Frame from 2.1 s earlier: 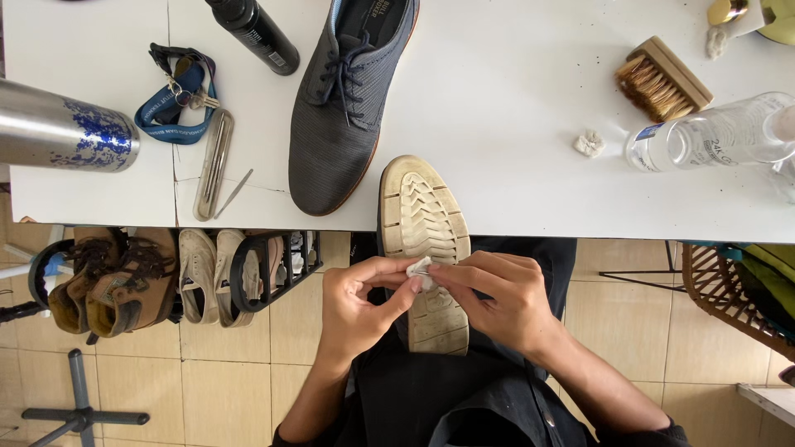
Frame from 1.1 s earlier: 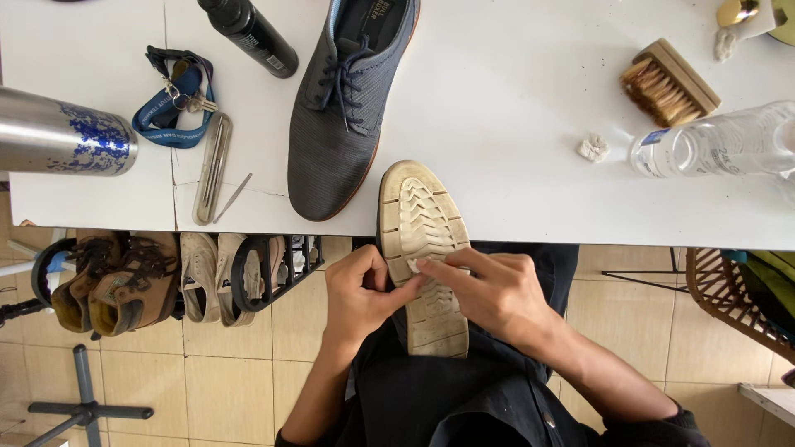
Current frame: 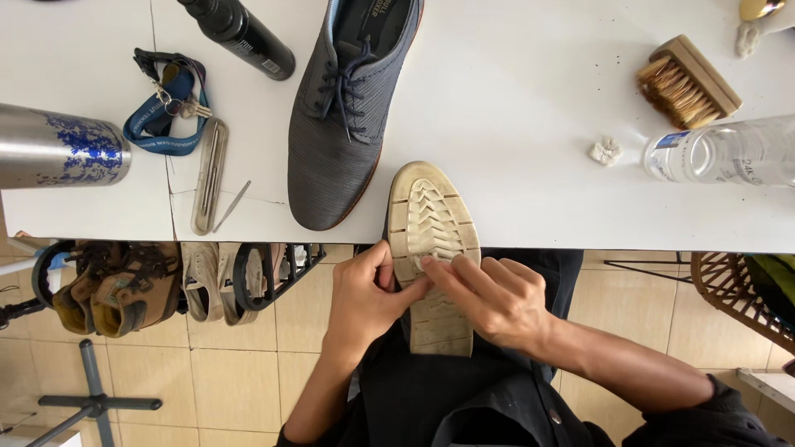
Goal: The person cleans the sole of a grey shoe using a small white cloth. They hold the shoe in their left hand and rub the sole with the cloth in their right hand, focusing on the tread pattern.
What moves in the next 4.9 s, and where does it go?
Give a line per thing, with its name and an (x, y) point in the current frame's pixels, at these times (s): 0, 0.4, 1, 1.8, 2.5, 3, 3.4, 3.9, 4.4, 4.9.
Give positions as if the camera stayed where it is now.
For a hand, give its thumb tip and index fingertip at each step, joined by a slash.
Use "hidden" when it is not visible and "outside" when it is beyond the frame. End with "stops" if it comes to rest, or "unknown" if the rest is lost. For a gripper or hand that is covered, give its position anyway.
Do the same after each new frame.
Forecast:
grey shoe with cream tread sole: (434, 257) (431, 265) (433, 266) (433, 263) (434, 262) (434, 274) (436, 269) (436, 272) (434, 268) (434, 266)
small white cloth wad: (424, 261) (431, 268) (440, 259) (421, 269) (420, 265) (435, 274) (439, 265) (424, 271) (434, 259) (439, 261)
right hand: (449, 272)/(427, 264) (472, 272)/(443, 270) (474, 259)/(452, 259) (449, 270)/(429, 275) (445, 277)/(422, 272) (469, 274)/(443, 277) (461, 277)/(440, 270) (458, 273)/(436, 275) (459, 263)/(436, 260) (474, 276)/(442, 265)

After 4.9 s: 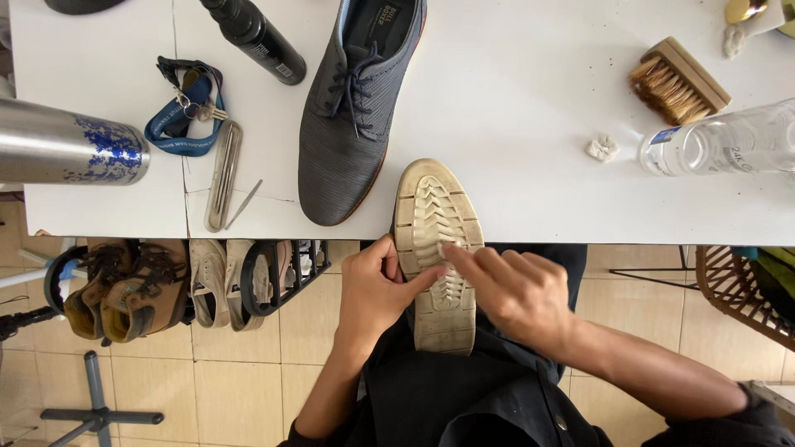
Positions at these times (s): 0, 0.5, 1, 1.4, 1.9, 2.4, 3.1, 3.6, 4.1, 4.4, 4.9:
grey shoe with cream tread sole: (439, 255) (441, 266) (429, 278) (426, 275) (425, 269) (425, 264) (422, 260) (426, 270) stops
small white cloth wad: (443, 250) (482, 254) (470, 245) (433, 278) (438, 263) (426, 268) (422, 265) (443, 271) (433, 262) (453, 259) (436, 256)
left hand: (440, 274)/(390, 281) (447, 296)/(393, 220) (414, 292)/(377, 175) (406, 280)/(371, 183) (415, 280)/(376, 182) (411, 272)/(372, 178) (412, 270)/(372, 174) (412, 277)/(373, 181) (415, 272)/(374, 177) (414, 275)/(373, 181) (424, 277)/(372, 180)
right hand: (478, 263)/(446, 253) (481, 252)/(475, 249) (472, 245)/(469, 240) (459, 268)/(435, 274) (481, 262)/(446, 261) (472, 271)/(429, 266) (465, 269)/(428, 261) (471, 265)/(449, 270) (475, 261)/(435, 259) (479, 254)/(458, 258) (472, 272)/(441, 258)

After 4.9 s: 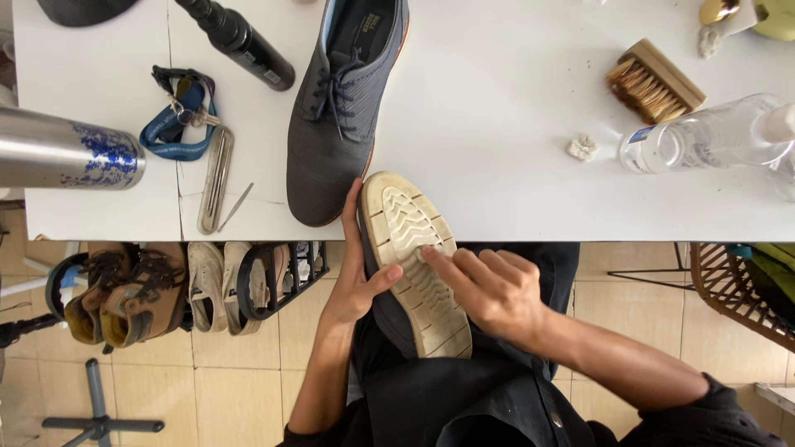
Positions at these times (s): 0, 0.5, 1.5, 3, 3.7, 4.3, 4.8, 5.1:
grey shoe with cream tread sole: (414, 264) (417, 269) (420, 274) (422, 264) (428, 277) (432, 269) (423, 263) (423, 263)
small white cloth wad: (422, 253) (426, 268) (420, 267) (433, 251) (442, 258) (462, 260) (430, 287) (422, 285)
left hand: (408, 272)/(360, 180) (407, 275)/(362, 183) (408, 279)/(362, 183) (410, 262)/(366, 177) (416, 270)/(370, 184) (415, 260)/(378, 205) (431, 304)/(428, 284) (426, 295)/(411, 286)
right hand: (456, 268)/(427, 255) (455, 265)/(439, 267) (459, 273)/(431, 267) (472, 268)/(440, 252) (466, 257)/(446, 256) (467, 263)/(458, 252) (439, 290)/(432, 276) (432, 294)/(423, 272)

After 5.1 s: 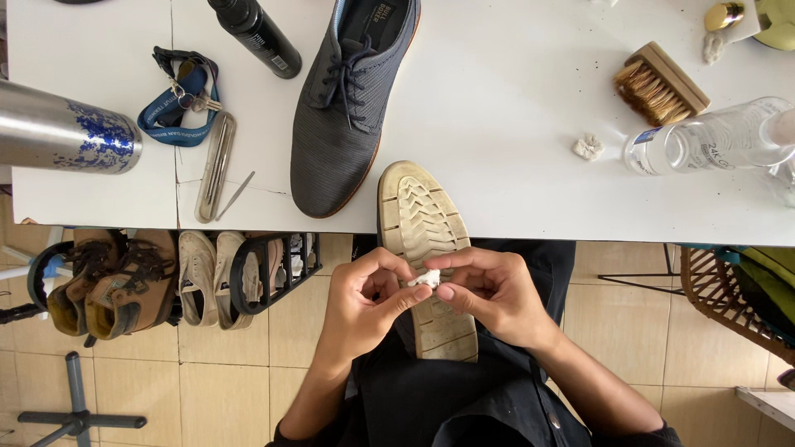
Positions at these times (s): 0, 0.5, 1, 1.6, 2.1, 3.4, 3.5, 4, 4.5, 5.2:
small white cloth wad: (426, 279) (434, 274) (437, 267) (426, 258) (425, 279) (454, 246) (447, 246) (448, 240) (434, 240) (439, 241)
left hand: (430, 289)/(415, 280) (425, 285)/(427, 283) (423, 269)/(419, 266) (430, 269)/(421, 254) (418, 282)/(420, 271) (423, 275)/(373, 259) (422, 271)/(367, 229) (440, 265)/(401, 195) (442, 268)/(399, 197) (450, 272)/(399, 201)
right hand: (436, 289)/(427, 267) (440, 280)/(433, 269) (442, 275)/(441, 265) (449, 266)/(436, 264) (453, 267)/(437, 272) (476, 245)/(457, 246) (475, 246)/(452, 247) (475, 248)/(451, 235) (487, 253)/(439, 240) (484, 248)/(443, 241)

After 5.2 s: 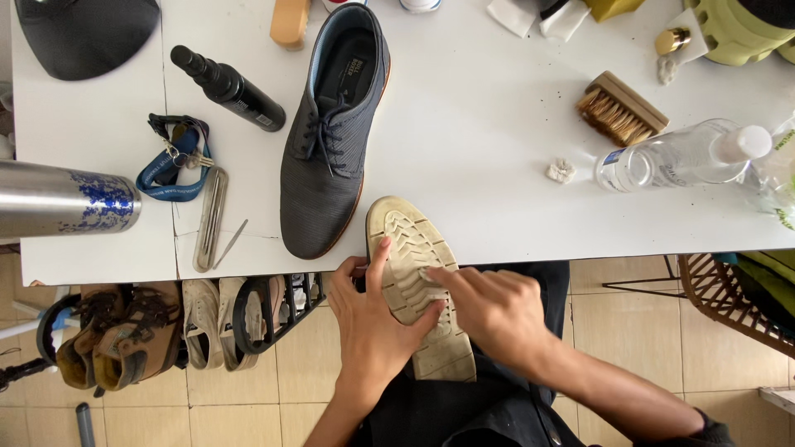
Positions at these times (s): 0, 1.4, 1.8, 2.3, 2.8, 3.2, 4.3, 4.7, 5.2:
grey shoe with cream tread sole: (419, 286) (432, 287) (436, 285) (436, 289) (443, 292) (440, 289) (423, 289) (418, 290) (416, 291)
small white cloth wad: (426, 274) (482, 272) (463, 271) (462, 277) (493, 266) (471, 273) (431, 285) (424, 292) (428, 283)
left hand: (440, 302)/(385, 238) (455, 299)/(410, 251) (460, 299)/(420, 252) (461, 299)/(424, 254) (464, 300)/(430, 257) (466, 298)/(430, 257) (449, 302)/(397, 253) (441, 301)/(395, 254) (445, 308)/(390, 254)
right hand: (470, 278)/(429, 274) (505, 271)/(489, 270) (507, 280)/(466, 271) (483, 277)/(468, 277) (514, 273)/(502, 266) (490, 280)/(484, 279) (452, 289)/(445, 299) (440, 292)/(445, 312) (439, 285)/(432, 287)

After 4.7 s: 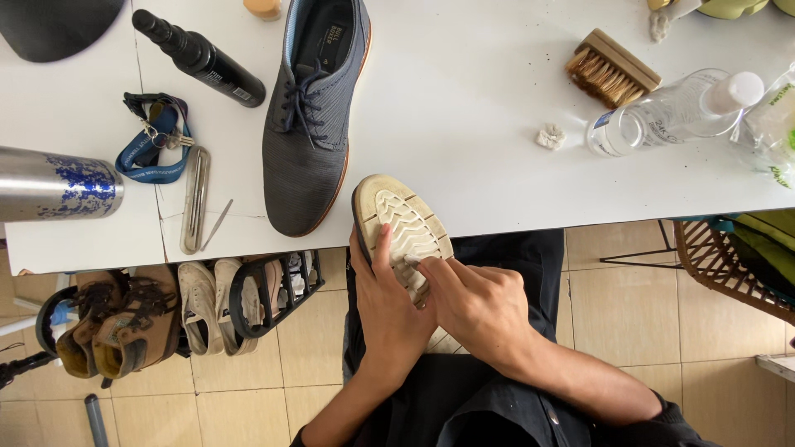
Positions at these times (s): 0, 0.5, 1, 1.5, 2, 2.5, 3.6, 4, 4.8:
grey shoe with cream tread sole: (409, 262) (405, 262) (404, 258) (404, 258) (404, 258) (404, 258) (401, 257) (401, 257) (393, 267)
small white cloth wad: (414, 262) (418, 254) (429, 270) (417, 285) (417, 288) (414, 302) (387, 266) (405, 254) (447, 278)
left hand: (432, 273)/(383, 226) (437, 279)/(377, 225) (426, 294)/(428, 258) (423, 298)/(411, 289) (416, 295)/(411, 294) (409, 312)/(411, 300) (409, 283)/(373, 295) (411, 280)/(374, 295) (380, 266)/(340, 300)
right hand: (429, 262)/(436, 281) (429, 256)/(423, 257) (440, 271)/(436, 273) (432, 284)/(430, 279) (431, 290)/(429, 286) (426, 305)/(424, 299) (428, 275)/(393, 271) (450, 265)/(407, 257) (444, 277)/(438, 279)

